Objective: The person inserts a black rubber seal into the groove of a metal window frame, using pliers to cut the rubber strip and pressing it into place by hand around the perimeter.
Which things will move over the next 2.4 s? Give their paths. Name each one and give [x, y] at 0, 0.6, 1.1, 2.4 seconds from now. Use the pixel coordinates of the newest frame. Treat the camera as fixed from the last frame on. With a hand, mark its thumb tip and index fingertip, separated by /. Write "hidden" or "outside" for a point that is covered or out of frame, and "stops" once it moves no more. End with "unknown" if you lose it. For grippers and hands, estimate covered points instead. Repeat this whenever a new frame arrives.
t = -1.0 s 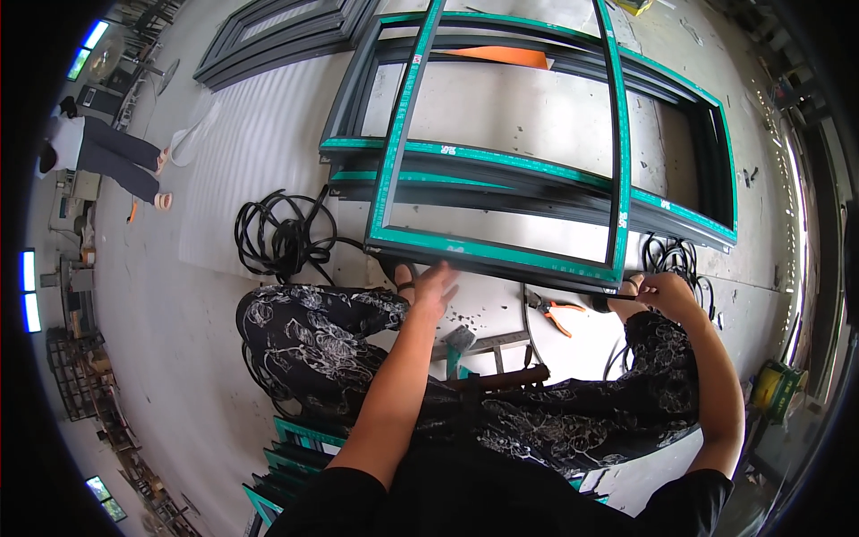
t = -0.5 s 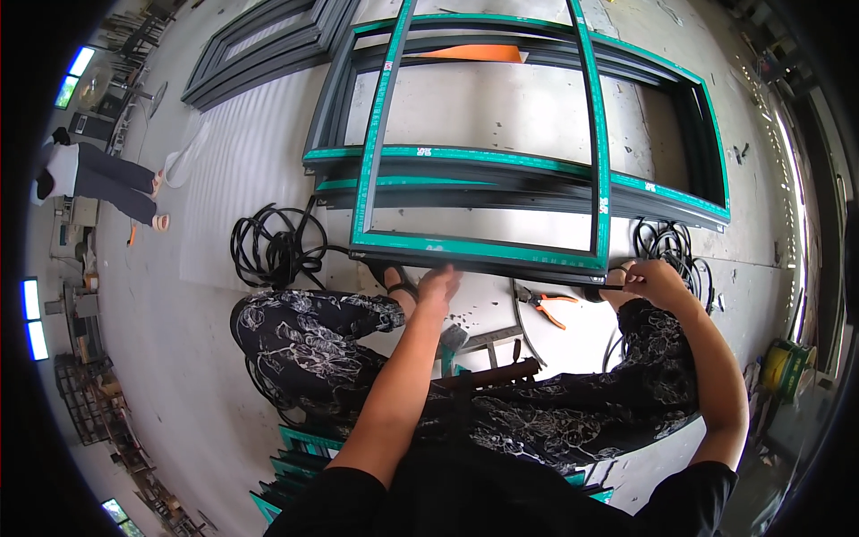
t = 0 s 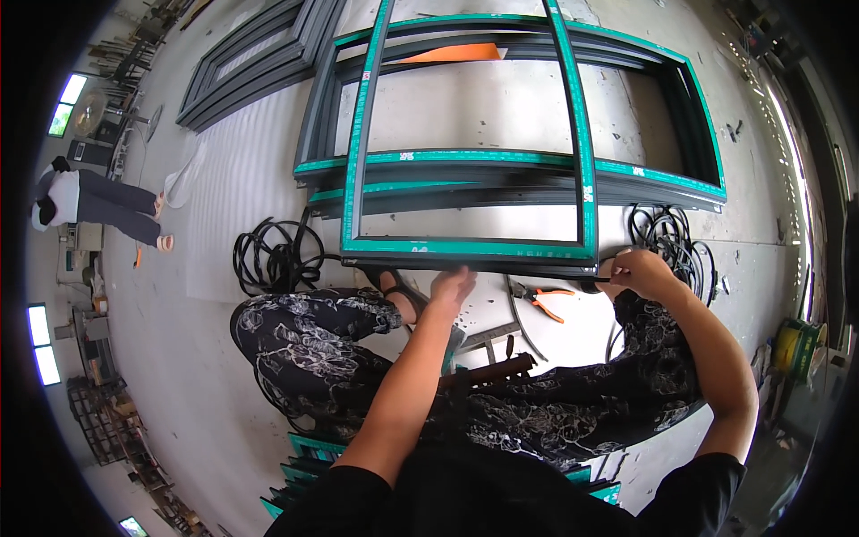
left hand: [465, 267]/[463, 268] [490, 269]/[488, 268] [506, 271]/[505, 271] [534, 285]/[535, 284]
right hand: [614, 282]/[616, 276] [613, 281]/[610, 276] [611, 278]/[609, 274] [599, 299]/[602, 290]

